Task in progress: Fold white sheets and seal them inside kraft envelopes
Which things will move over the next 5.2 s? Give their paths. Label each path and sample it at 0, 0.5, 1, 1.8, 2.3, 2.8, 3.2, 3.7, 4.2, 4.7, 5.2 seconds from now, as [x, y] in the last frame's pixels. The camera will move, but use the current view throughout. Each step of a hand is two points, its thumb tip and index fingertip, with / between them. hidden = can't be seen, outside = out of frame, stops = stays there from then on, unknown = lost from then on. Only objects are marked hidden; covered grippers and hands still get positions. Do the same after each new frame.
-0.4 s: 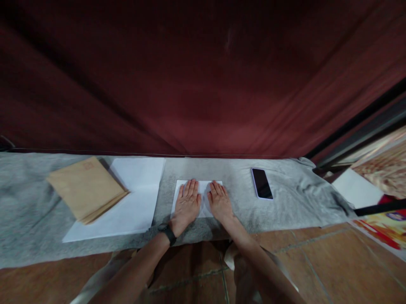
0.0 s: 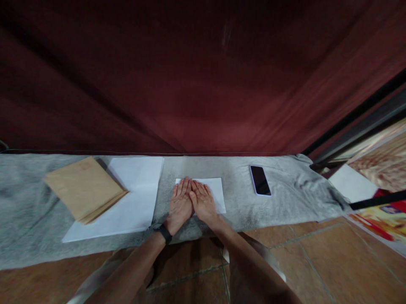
folded white paper sheet: [199, 196] [198, 197] [199, 197] [199, 196] [199, 196] [198, 197] [198, 196] [199, 196] [223, 155] [205, 189] [206, 193]
left hand: [189, 196]/[193, 181] [186, 194]/[183, 181] [205, 195]/[205, 183] [193, 193]/[192, 181] [186, 194]/[182, 181] [212, 203]/[211, 190] [209, 205]/[205, 189] [206, 196]/[205, 184] [183, 175]/[174, 159] [202, 217]/[208, 202] [192, 218]/[200, 209]
right hand: [191, 194]/[190, 183] [204, 192]/[207, 180] [210, 191]/[214, 180] [197, 203]/[194, 191] [211, 197]/[213, 184] [218, 195]/[220, 184] [225, 190]/[223, 190] [222, 193]/[221, 197] [241, 178]/[238, 175] [209, 208]/[206, 207] [220, 215]/[213, 210]

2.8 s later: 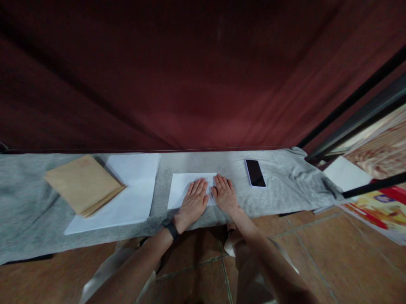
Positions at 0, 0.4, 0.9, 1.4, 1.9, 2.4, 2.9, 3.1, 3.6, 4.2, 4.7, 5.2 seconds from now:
folded white paper sheet: [194, 190] [194, 189] [194, 189] [215, 149] [200, 182] [201, 186] [202, 182] [202, 181] [201, 183] stops
left hand: [207, 196]/[207, 183] [204, 198]/[200, 183] [202, 189]/[200, 178] [177, 169]/[168, 153] [197, 208]/[203, 194] [188, 209]/[196, 201] [188, 188]/[187, 192] [188, 185]/[186, 190] [187, 187]/[186, 193] [187, 184]/[185, 188] stops
right hand: [213, 188]/[215, 178] [220, 183]/[219, 183] [217, 186]/[216, 190] [233, 169]/[230, 167] [204, 200]/[201, 199] [214, 206]/[208, 202] [216, 189]/[217, 194] [216, 186]/[218, 192] [216, 186]/[216, 191] [215, 186]/[218, 185] [209, 186]/[209, 178] [199, 192]/[204, 179]

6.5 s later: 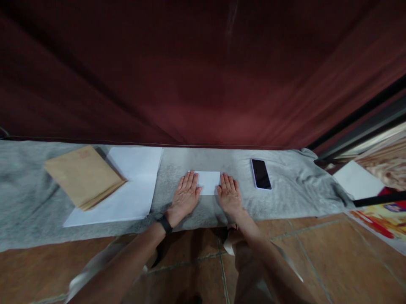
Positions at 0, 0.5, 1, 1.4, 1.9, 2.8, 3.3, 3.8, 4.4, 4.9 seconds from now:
left hand: [199, 188]/[196, 175] [194, 189]/[196, 177] [191, 188]/[190, 175] [189, 186]/[189, 174] [190, 184]/[187, 173] [189, 184]/[190, 168] [187, 183]/[189, 168] [212, 193]/[207, 179] [201, 192]/[196, 178] [199, 193]/[199, 178]
right hand: [220, 187]/[222, 177] [196, 188]/[197, 177] [213, 185]/[217, 173] [199, 198]/[203, 182] [199, 199]/[201, 183] [223, 179]/[222, 176] [200, 193]/[202, 180] [204, 195]/[202, 181] [214, 187]/[217, 176] [208, 187]/[208, 174]

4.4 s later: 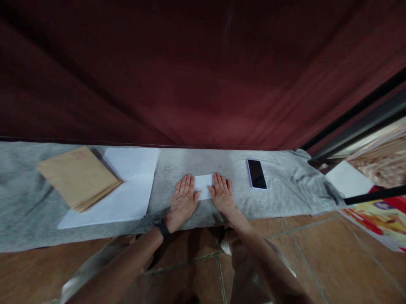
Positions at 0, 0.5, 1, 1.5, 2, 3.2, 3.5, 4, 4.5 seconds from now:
left hand: [198, 192]/[193, 179] [196, 194]/[196, 179] [197, 197]/[201, 184] [194, 194]/[196, 182] [189, 197]/[190, 183] [193, 190]/[191, 173] [191, 187]/[191, 178] [192, 179]/[190, 181] [196, 175]/[194, 175]
right hand: [211, 188]/[214, 176] [205, 187]/[205, 174] [196, 191]/[196, 179] [204, 190]/[205, 177] [213, 188]/[216, 177] [215, 185]/[218, 184] [213, 183]/[216, 183] [217, 174]/[219, 175] [212, 176]/[213, 178]

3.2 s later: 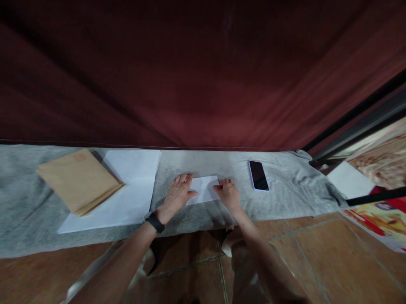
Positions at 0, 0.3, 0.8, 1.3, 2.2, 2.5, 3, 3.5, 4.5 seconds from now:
folded white paper sheet: [202, 190] [202, 190] [205, 182] [205, 183] [200, 192] [197, 190] [199, 184] [206, 170] [207, 181]
left hand: [194, 192]/[193, 175] [193, 189]/[193, 180] [193, 181]/[191, 184] [198, 177]/[196, 177] [194, 175]/[192, 178] [190, 173]/[188, 177] [195, 175]/[198, 171] [199, 176]/[198, 178] [197, 192]/[198, 187]
right hand: [217, 187]/[219, 186] [215, 185]/[218, 185] [219, 175]/[221, 177] [214, 178]/[215, 180] [214, 184]/[215, 186] [213, 184]/[215, 185] [211, 183]/[215, 185] [208, 189]/[206, 188] [214, 188]/[215, 189]

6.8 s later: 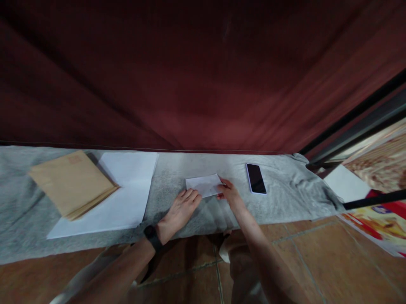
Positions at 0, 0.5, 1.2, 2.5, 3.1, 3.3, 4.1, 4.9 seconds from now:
folded white paper sheet: [204, 186] [203, 190] [202, 190] [203, 190] [205, 190] [206, 184] [205, 176] [203, 185]
left hand: [193, 202]/[198, 204] [191, 205]/[202, 201] [199, 197]/[202, 186] [194, 200]/[192, 186] [197, 200]/[193, 187] [192, 187]/[189, 175] [195, 184]/[195, 185] [196, 190]/[197, 184]
right hand: [217, 186]/[217, 181] [213, 189]/[210, 180] [203, 193]/[202, 182] [221, 191]/[222, 185] [218, 190]/[219, 192] unknown

